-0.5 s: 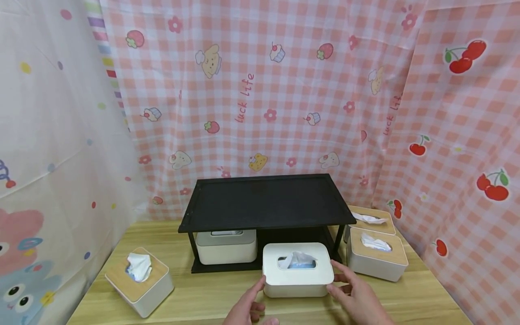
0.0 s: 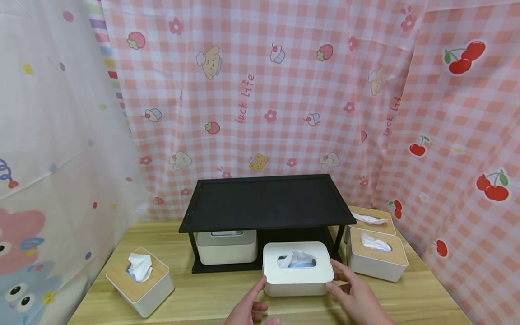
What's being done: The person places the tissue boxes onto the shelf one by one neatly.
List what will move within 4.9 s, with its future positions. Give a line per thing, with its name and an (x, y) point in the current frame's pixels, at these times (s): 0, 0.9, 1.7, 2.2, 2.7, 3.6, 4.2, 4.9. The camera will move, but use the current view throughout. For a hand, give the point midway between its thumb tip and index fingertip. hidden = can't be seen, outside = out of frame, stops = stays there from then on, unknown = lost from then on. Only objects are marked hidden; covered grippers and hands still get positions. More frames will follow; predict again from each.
white tissue box: (297, 268) (297, 266) (297, 265) (297, 264) (297, 262) (297, 259) stops
left hand: (271, 288) (270, 286) (270, 283) (270, 283) (271, 279) (272, 275) (271, 271) (272, 269)
right hand: (322, 267) (321, 264) (321, 263) (321, 262) (321, 261) (320, 258) stops

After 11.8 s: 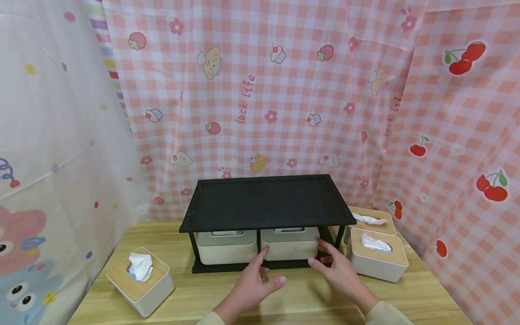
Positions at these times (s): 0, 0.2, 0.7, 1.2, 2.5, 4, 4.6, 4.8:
left hand: (275, 256) (274, 258) (270, 264) (261, 270) (245, 288) (200, 287) (177, 289) (171, 291)
right hand: (310, 245) (310, 246) (310, 248) (308, 251) (301, 269) (270, 272) (262, 274) (259, 274)

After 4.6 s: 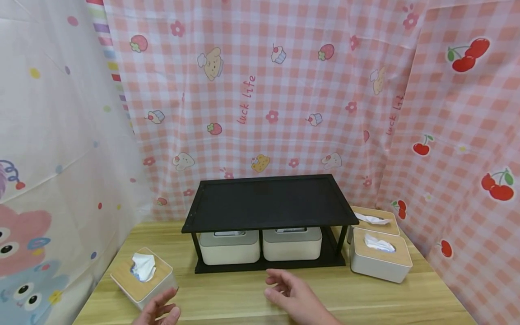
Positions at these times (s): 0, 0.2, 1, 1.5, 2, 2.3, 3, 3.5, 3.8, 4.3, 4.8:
tissue box with wooden lid: (145, 281) (145, 281) (145, 281) (145, 281) (145, 281) (145, 281) (144, 280) (148, 281) (154, 282) (171, 285) (191, 287)
left hand: (179, 289) (174, 291) (139, 288) (114, 279) (96, 269) (100, 259) (114, 255) (122, 256) (130, 259) (148, 263) (168, 267)
right hand: (264, 275) (261, 274) (240, 279) (227, 287) (220, 292) (219, 293) (209, 292) (211, 291) (211, 291) (216, 291) (222, 289)

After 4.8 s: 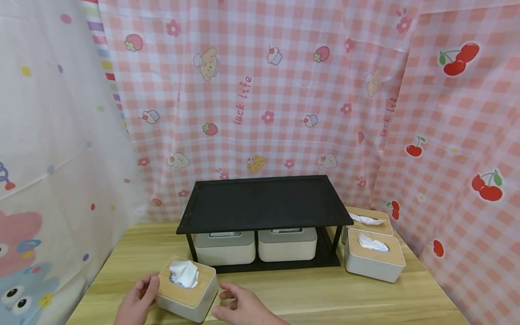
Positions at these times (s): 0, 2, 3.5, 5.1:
tissue box with wooden lid: (186, 288) (249, 291) (259, 291) (259, 291)
right hand: (218, 290) (269, 284) (281, 283) (280, 286)

